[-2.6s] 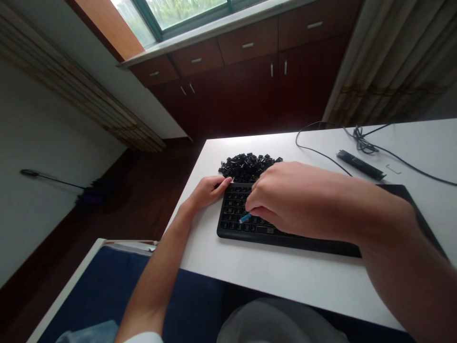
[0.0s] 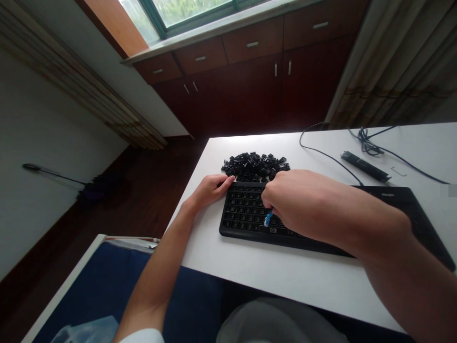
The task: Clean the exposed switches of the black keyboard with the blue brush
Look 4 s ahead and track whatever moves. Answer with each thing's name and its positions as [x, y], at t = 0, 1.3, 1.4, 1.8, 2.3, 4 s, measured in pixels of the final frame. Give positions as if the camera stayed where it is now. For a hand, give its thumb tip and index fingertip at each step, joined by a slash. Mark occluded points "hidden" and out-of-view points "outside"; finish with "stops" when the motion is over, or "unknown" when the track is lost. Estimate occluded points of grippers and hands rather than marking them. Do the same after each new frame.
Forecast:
blue brush with white bristles: [270, 215] [263, 214] [265, 212] [259, 220] [263, 215] hidden
left hand: [233, 180]/[222, 190] [233, 181]/[222, 191] [233, 181]/[222, 191] [232, 181]/[222, 192] [232, 180]/[222, 191] [215, 179]/[209, 192]
right hand: [277, 206]/[278, 215] [273, 201]/[274, 212] [273, 200]/[276, 212] [268, 203]/[274, 216] [272, 201]/[277, 215] unknown

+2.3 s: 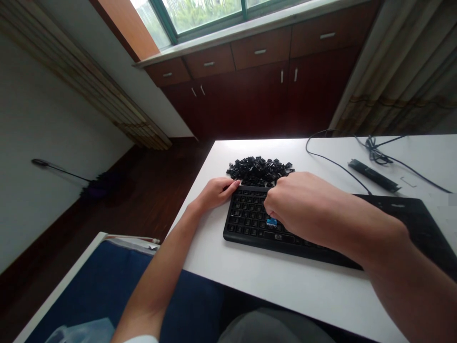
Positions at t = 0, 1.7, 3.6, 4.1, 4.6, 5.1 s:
blue brush with white bristles: [273, 221] hidden hidden hidden [243, 248] [263, 241]
left hand: [239, 184]/[228, 194] [222, 182]/[215, 194] [222, 180]/[216, 191] [221, 180]/[216, 191] [222, 183]/[213, 192] [227, 180]/[221, 192]

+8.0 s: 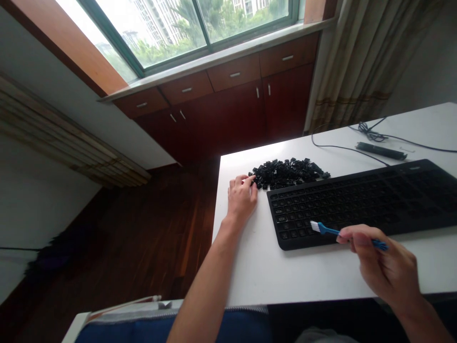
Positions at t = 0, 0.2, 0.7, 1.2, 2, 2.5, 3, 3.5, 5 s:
blue brush with white bristles: [343, 235] [350, 232] [348, 231] [351, 229] [342, 234] [343, 234] [350, 230] [352, 228] [343, 233]
left hand: [256, 185]/[256, 177] [256, 185]/[255, 175] [256, 185]/[256, 178] [256, 184]/[257, 178] [256, 185]/[255, 175] [255, 184]/[257, 177] [275, 191]/[269, 181] [280, 197]/[274, 188] [282, 198]/[278, 194]
right hand: [357, 238]/[345, 236] [360, 236]/[348, 232] [358, 236]/[348, 232] [362, 231]/[352, 228] [352, 239]/[344, 235] [352, 237]/[342, 234] [360, 228]/[350, 226] [360, 226]/[351, 225] [351, 238]/[342, 236]

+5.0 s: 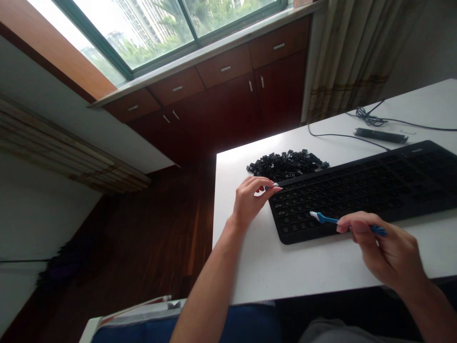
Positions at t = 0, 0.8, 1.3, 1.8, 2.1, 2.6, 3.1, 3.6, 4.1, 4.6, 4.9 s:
blue brush with white bristles: [343, 223] [343, 220] [352, 215] [338, 226] [335, 228] [335, 227] [336, 223] [344, 215] [340, 210] [332, 226] [329, 216]
left hand: [279, 191]/[275, 188] [279, 191]/[274, 188] [278, 190]/[275, 189] [272, 185]/[270, 182] [270, 185]/[269, 178] [271, 185]/[269, 176] [267, 183]/[271, 179] [266, 183]/[272, 182] [266, 183]/[271, 179] [269, 183]/[272, 176] [273, 185]/[272, 180]
right hand: [353, 228]/[343, 227] [352, 222]/[342, 218] [360, 217]/[352, 212] [345, 235]/[336, 230] [342, 235]/[334, 231] [343, 234]/[336, 231] [344, 229]/[337, 225] [350, 222]/[345, 214] [344, 223]/[341, 212] [344, 235]/[334, 227] [343, 233]/[330, 218]

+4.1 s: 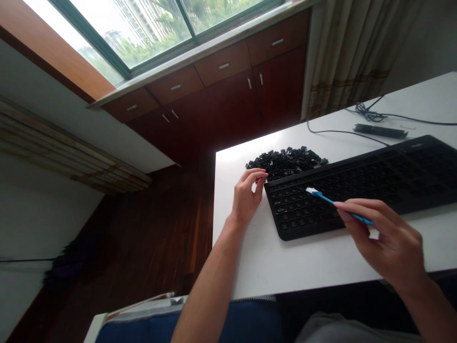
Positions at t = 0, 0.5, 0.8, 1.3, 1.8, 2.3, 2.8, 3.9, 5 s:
blue brush with white bristles: [338, 206] [330, 221] [328, 211] [335, 219] [335, 217] [342, 213] [344, 213] [337, 214] [330, 225]
left hand: [264, 180]/[270, 176] [268, 180]/[270, 173] [272, 181]/[271, 177] [275, 185]/[267, 184] [276, 185]/[269, 182] [277, 186]/[258, 189] [277, 186]/[264, 188] [272, 183]/[267, 181] [264, 178]/[265, 174]
right hand: [343, 219]/[339, 207] [342, 231]/[332, 222] [341, 228]/[328, 214] [343, 226]/[336, 218] [341, 223]/[336, 212] [348, 220]/[342, 207] [351, 220]/[344, 209] [343, 228]/[336, 217] [340, 233]/[331, 226]

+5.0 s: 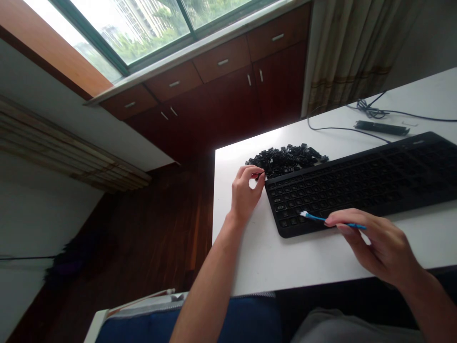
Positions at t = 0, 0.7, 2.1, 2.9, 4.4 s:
left hand: [264, 175]/[265, 171] [243, 172]/[243, 167] [242, 174]/[245, 169] [245, 177]/[250, 169] [254, 175]/[250, 175]

